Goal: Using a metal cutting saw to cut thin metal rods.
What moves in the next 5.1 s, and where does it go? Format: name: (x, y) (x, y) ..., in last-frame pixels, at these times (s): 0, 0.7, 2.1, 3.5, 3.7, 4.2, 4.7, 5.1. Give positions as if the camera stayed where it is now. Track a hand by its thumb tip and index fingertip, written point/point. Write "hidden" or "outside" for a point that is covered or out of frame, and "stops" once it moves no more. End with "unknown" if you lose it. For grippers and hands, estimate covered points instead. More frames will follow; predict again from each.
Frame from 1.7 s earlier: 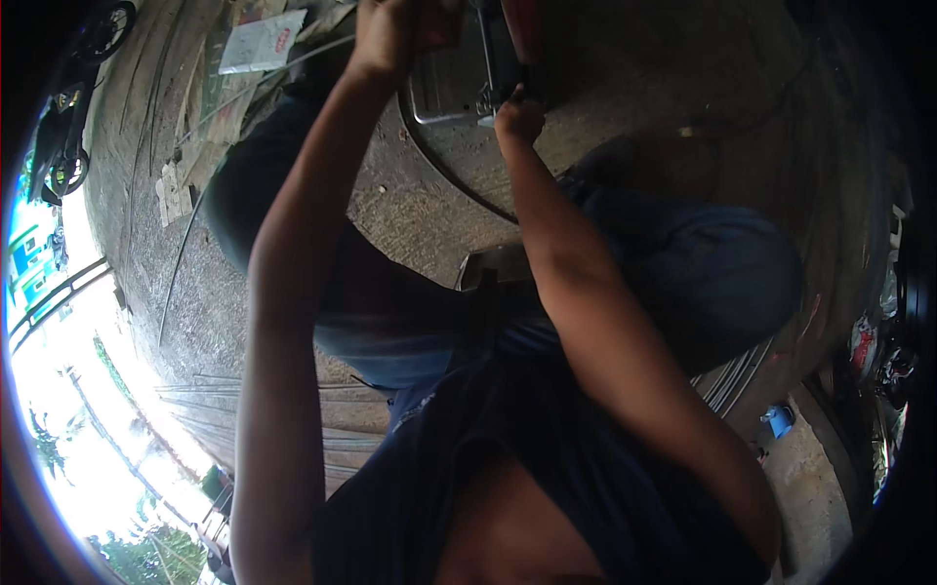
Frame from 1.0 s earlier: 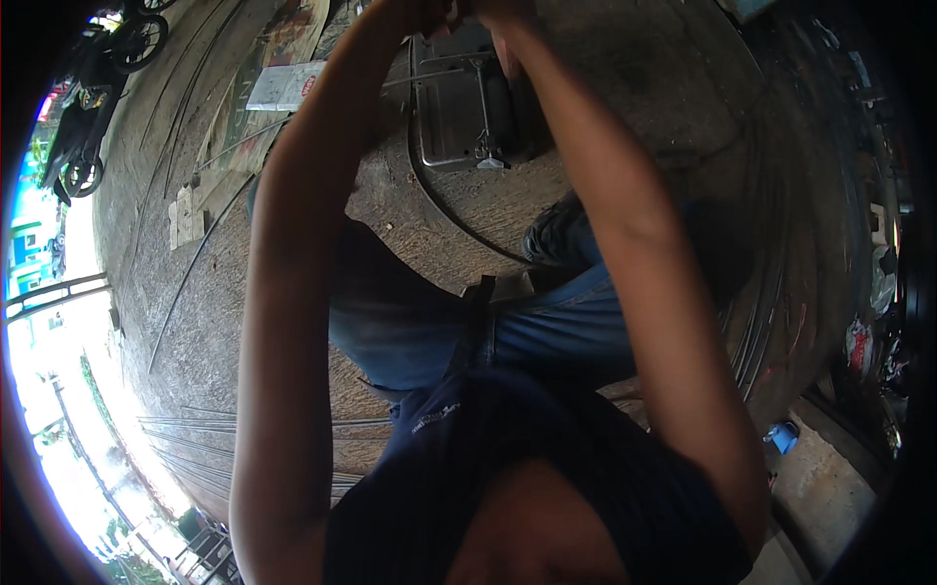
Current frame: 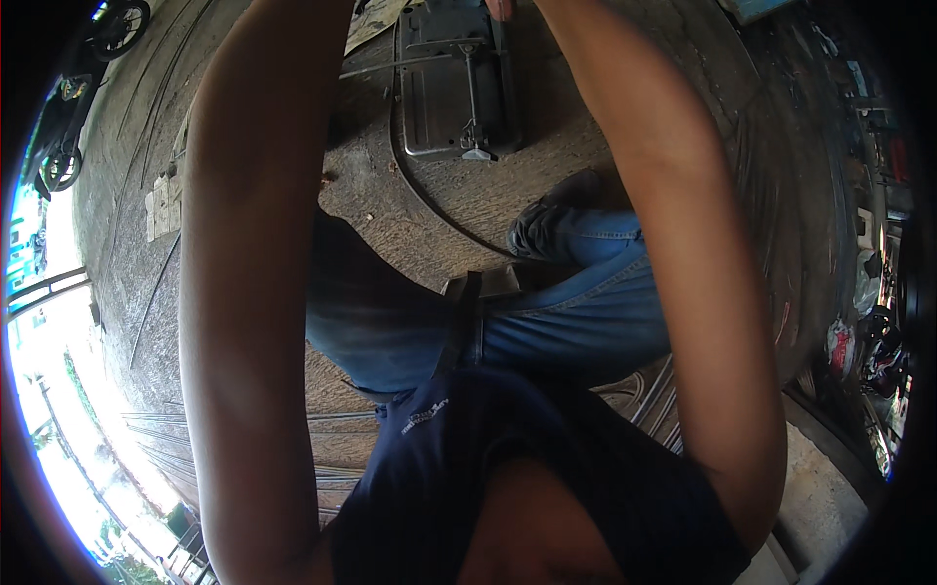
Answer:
left hand: outside outside outside outside outside outside/(437, 0) outside/(438, 11) (444, 6)/(435, 18)

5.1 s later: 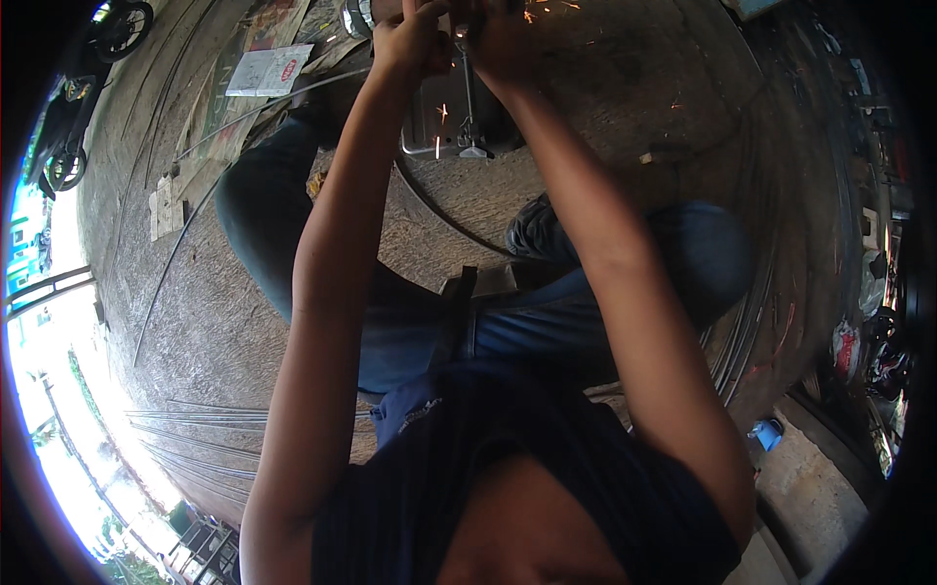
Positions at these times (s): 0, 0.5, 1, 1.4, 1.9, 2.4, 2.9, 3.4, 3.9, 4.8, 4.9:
right hand: outside outside (477, 4)/outside (476, 8)/outside (479, 8)/outside (475, 7)/outside (475, 9)/outside (476, 12)/outside stops

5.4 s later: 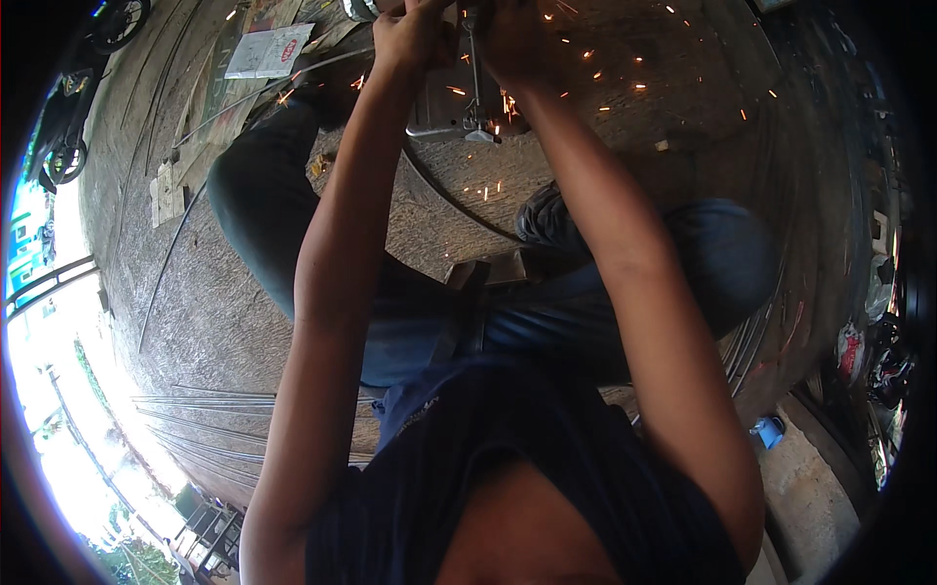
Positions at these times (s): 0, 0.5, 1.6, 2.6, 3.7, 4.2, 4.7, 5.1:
red metal chop saw with dark base: (457, 63) (465, 62) (471, 47) (458, 41) (467, 32) (458, 31) (460, 30) (468, 34)
left hand: outside/(444, 7) outside/(435, 11) (463, 28)/(458, 41) outside outside outside unknown
right hand: (488, 9)/outside outside (489, 22)/(518, 3) outside (498, 130)/(481, 140) (502, 127)/(493, 137) (444, 166)/(439, 162) (512, 125)/(500, 125)

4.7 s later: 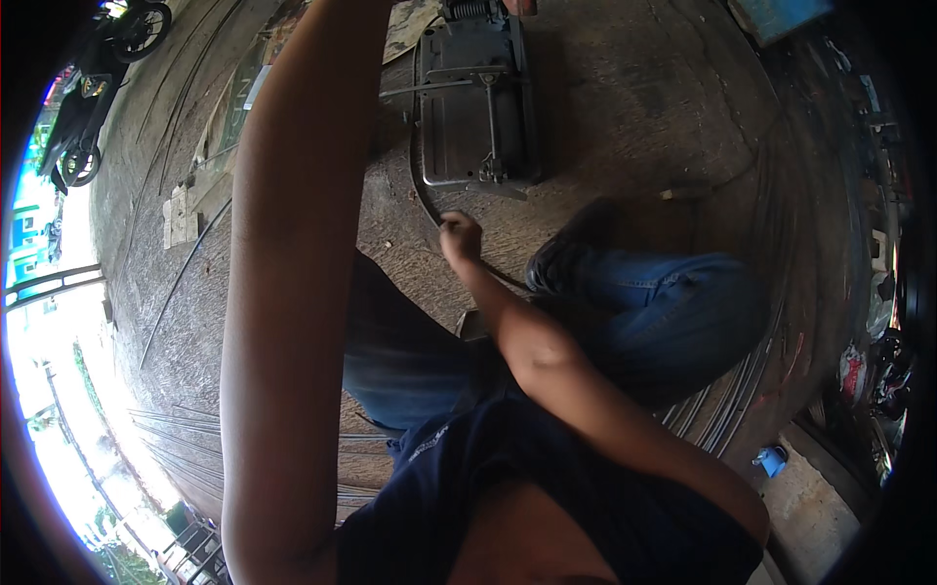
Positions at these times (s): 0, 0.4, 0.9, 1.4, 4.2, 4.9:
red metal chop saw with dark base: (473, 88) (481, 91) (479, 92) (493, 94) (445, 28) (412, 103)
long thin metal rod: (392, 92) (392, 92) (392, 92) (392, 92) (346, 103) (344, 105)
left hand: outside outside outside outside (384, 105)/(381, 92) (349, 109)/(355, 105)
right hand: (455, 217)/(450, 213) (520, 176)/(508, 176) (499, 180)/(486, 188) (518, 183)/(514, 188) (519, 213)/(512, 216) (483, 228)/(480, 236)

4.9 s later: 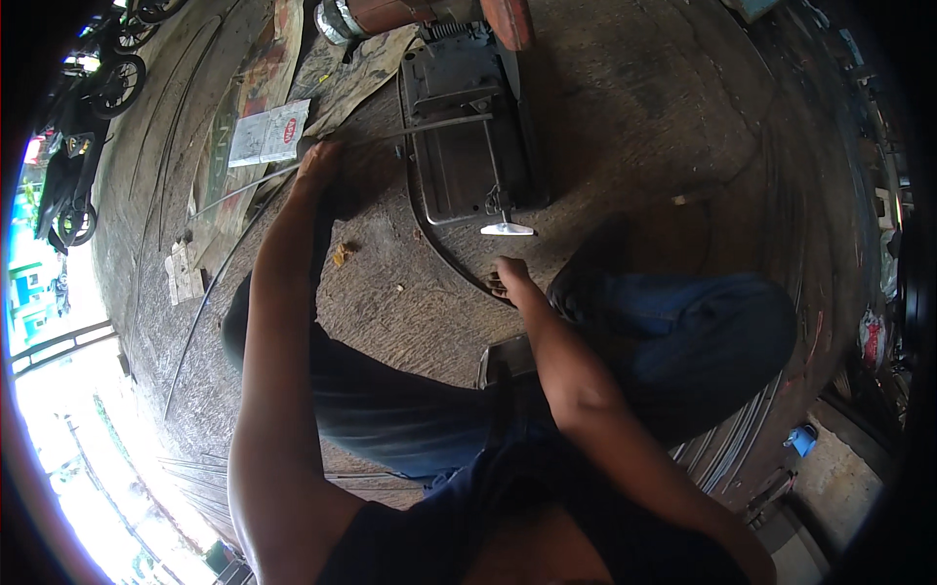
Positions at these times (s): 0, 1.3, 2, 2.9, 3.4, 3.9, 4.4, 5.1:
long thin metal rod: (334, 148) (429, 151) (545, 153) outside (750, 37) (812, 21) (805, 112) (653, 170)
left hand: (341, 151)/(346, 145) (270, 216)/(271, 219) (370, 164)/(387, 158) unknown
right hand: (496, 258)/(493, 266) (568, 133)/(568, 132) (678, 169)/(673, 169) (723, 91)/(709, 88) (821, 101)/(818, 105) unknown

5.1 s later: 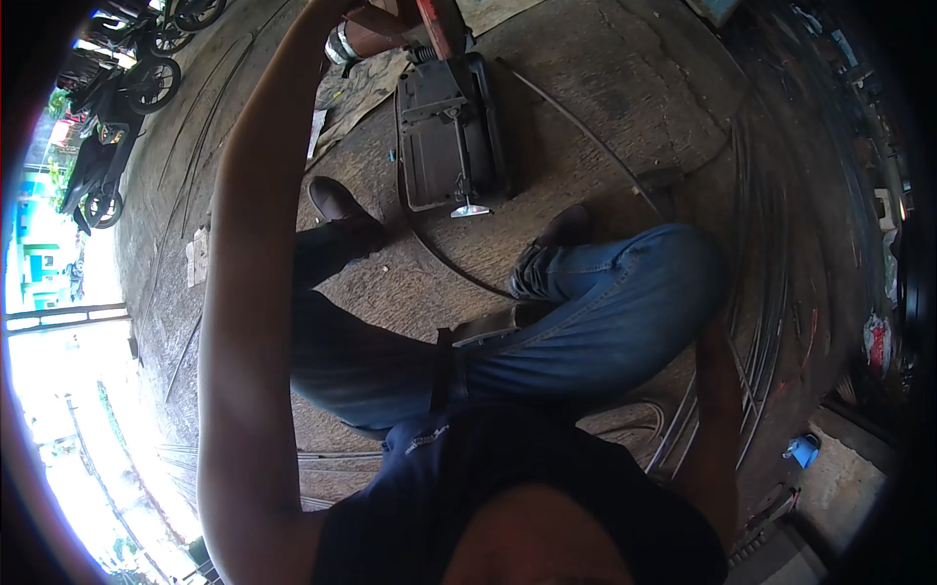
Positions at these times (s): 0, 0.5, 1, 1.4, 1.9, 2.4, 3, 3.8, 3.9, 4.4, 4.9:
red metal chop saw with dark base: (444, 102) (445, 109) (449, 108) (453, 103) (452, 106) (464, 100) (450, 101) (451, 99) (447, 100) (456, 102) (421, 98)
long thin metal rod: (622, 168) (605, 176) (602, 168) (627, 143) (634, 123) (644, 120) (640, 109) (635, 112) (631, 112) (627, 122) (631, 98)
right hand: (687, 339)/(687, 325) (659, 286)/(661, 272) (651, 230)/(657, 219) (661, 176)/(671, 170) (668, 152)/(678, 144) (675, 146)/(685, 136) (672, 134)/(679, 120) (661, 130)/(674, 127) (655, 127)/(670, 129) (653, 141)/(671, 152) (669, 126)/(683, 127)

